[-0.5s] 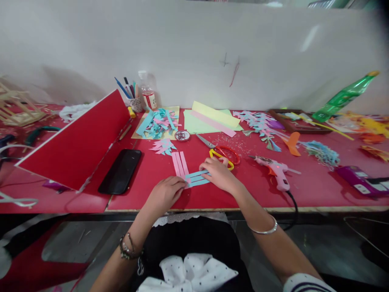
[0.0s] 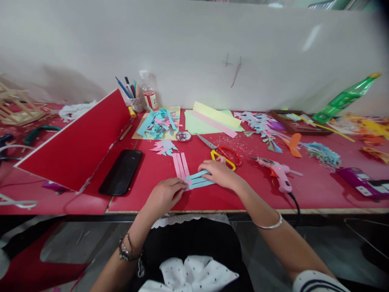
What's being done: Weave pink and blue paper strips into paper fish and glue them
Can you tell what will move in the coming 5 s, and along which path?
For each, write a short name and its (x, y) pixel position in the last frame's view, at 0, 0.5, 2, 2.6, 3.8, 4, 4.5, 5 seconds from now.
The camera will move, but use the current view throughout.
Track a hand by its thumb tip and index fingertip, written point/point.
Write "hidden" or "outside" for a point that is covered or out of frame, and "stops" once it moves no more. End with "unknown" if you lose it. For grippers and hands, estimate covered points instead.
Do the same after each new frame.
pink hot glue gun: (278, 170) (278, 170) (223, 167) (213, 168) (224, 166) (228, 166) (233, 165) (237, 162)
left hand: (182, 190)/(188, 189) (191, 182)/(189, 170) (178, 169)/(179, 181) stops
right hand: (203, 174)/(200, 174) (196, 168)/(190, 169) (223, 181)/(229, 164) (216, 181)/(217, 166) (231, 177)/(228, 164) (235, 177)/(232, 164) (240, 175)/(237, 164) (244, 174)/(241, 161)

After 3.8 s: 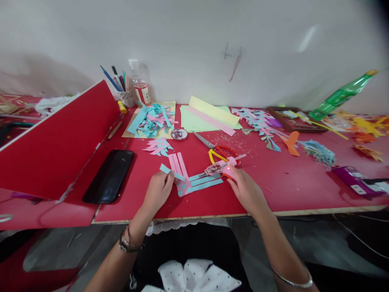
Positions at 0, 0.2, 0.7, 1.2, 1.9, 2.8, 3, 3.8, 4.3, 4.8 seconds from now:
woven pink and blue paper strips: (185, 183) (185, 183) (185, 183) (185, 183) (185, 183) (183, 184) (176, 180) (174, 182) stops
pink hot glue gun: (224, 168) (227, 168) (232, 166) (236, 164) (241, 162) (274, 159) (278, 163) stops
scissors with red and yellow handles: (217, 152) (217, 152) (217, 152) (217, 152) (217, 152) (217, 152) (217, 152) (218, 152) (220, 138) (228, 110)
left hand: (173, 172)/(178, 184) (173, 172)/(178, 184) (173, 172)/(177, 184) (173, 171)/(177, 183) (174, 172)/(177, 184) (172, 171)/(176, 184) (166, 169)/(169, 184) (163, 173)/(167, 183) (163, 174)/(166, 186) (162, 175)/(165, 188)
right hand: (230, 179)/(226, 164) (234, 178)/(231, 165) (239, 177)/(236, 164) (244, 176)/(240, 162) (253, 175)/(246, 160) (268, 167)/(276, 157) (251, 167)/(251, 157) (221, 168)/(221, 169) (233, 141)/(230, 143) (248, 95)/(244, 97)

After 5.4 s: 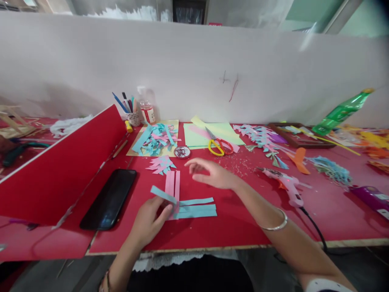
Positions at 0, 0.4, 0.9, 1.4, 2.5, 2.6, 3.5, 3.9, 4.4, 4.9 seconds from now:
woven pink and blue paper strips: (176, 206) (179, 205) (180, 205) (180, 205) (183, 211) (182, 209) (183, 213) (185, 210) (176, 191) (177, 177)
left hand: (171, 204)/(171, 208) (175, 209)/(177, 208) (175, 208)/(179, 207) (174, 207)/(178, 204) (176, 205)/(174, 198) (177, 206)/(174, 197) (174, 203)/(174, 195) (179, 201)/(176, 204) (178, 182)/(174, 181) (180, 171)/(177, 167)
right hand: (193, 175)/(186, 166) (207, 168)/(201, 175) (194, 202)/(190, 204) (196, 202)/(195, 204) (188, 191)/(184, 169) (187, 189)/(183, 172) (188, 180)/(184, 171) (194, 180)/(189, 172) (199, 188)/(193, 179) (203, 168)/(201, 163)

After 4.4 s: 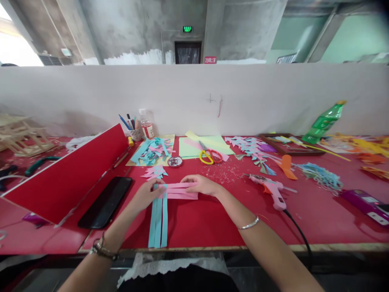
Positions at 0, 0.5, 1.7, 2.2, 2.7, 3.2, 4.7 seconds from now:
woven pink and blue paper strips: (164, 195) (167, 183) (177, 186) (179, 182) (180, 182) (186, 175) (190, 170)
left hand: (166, 187)/(164, 187) (169, 177)/(168, 174) (179, 189)/(181, 182) (178, 190)/(178, 185) (178, 186)/(174, 192) (173, 181)/(166, 190) (175, 186)/(172, 193)
right hand: (184, 192)/(181, 185) (191, 175)/(190, 171) (180, 184)/(191, 187) (184, 179)/(194, 183) (183, 184)/(192, 186) (188, 175)/(190, 179) (191, 170)/(196, 175)

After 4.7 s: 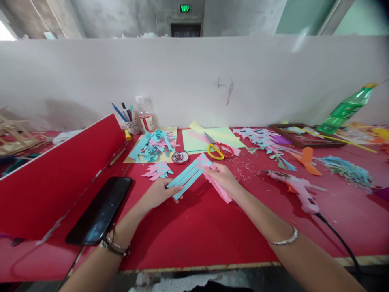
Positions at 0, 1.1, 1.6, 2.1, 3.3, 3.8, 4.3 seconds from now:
woven pink and blue paper strips: (201, 167) (192, 191) (180, 194) (182, 195) (183, 197) stops
left hand: (184, 187)/(181, 195) (174, 176)/(185, 181) (176, 184)/(175, 182) (174, 188)/(183, 187) (182, 188)/(182, 189) (180, 183)/(182, 193) (174, 178)/(174, 195)
right hand: (203, 167)/(208, 173) (197, 194)/(200, 196) (202, 198)/(190, 182) (201, 191)/(195, 185) (207, 171)/(205, 168) unknown

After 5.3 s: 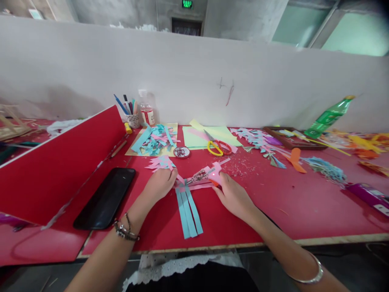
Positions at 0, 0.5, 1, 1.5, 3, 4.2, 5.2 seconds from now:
pink hot glue gun: (208, 174) (212, 174) (221, 174) (231, 173) (265, 157) (271, 169) (271, 169)
left hand: (177, 170)/(177, 188) (176, 170)/(177, 187) (177, 170)/(177, 187) (176, 170)/(177, 186) (184, 172)/(180, 183) (182, 183)/(183, 182) (181, 184)/(182, 183)
right hand: (216, 186)/(216, 178) (220, 185)/(219, 178) (228, 186)/(225, 178) (239, 186)/(236, 178) (250, 162)/(250, 161) (212, 176)/(199, 179) (205, 180)/(195, 176)

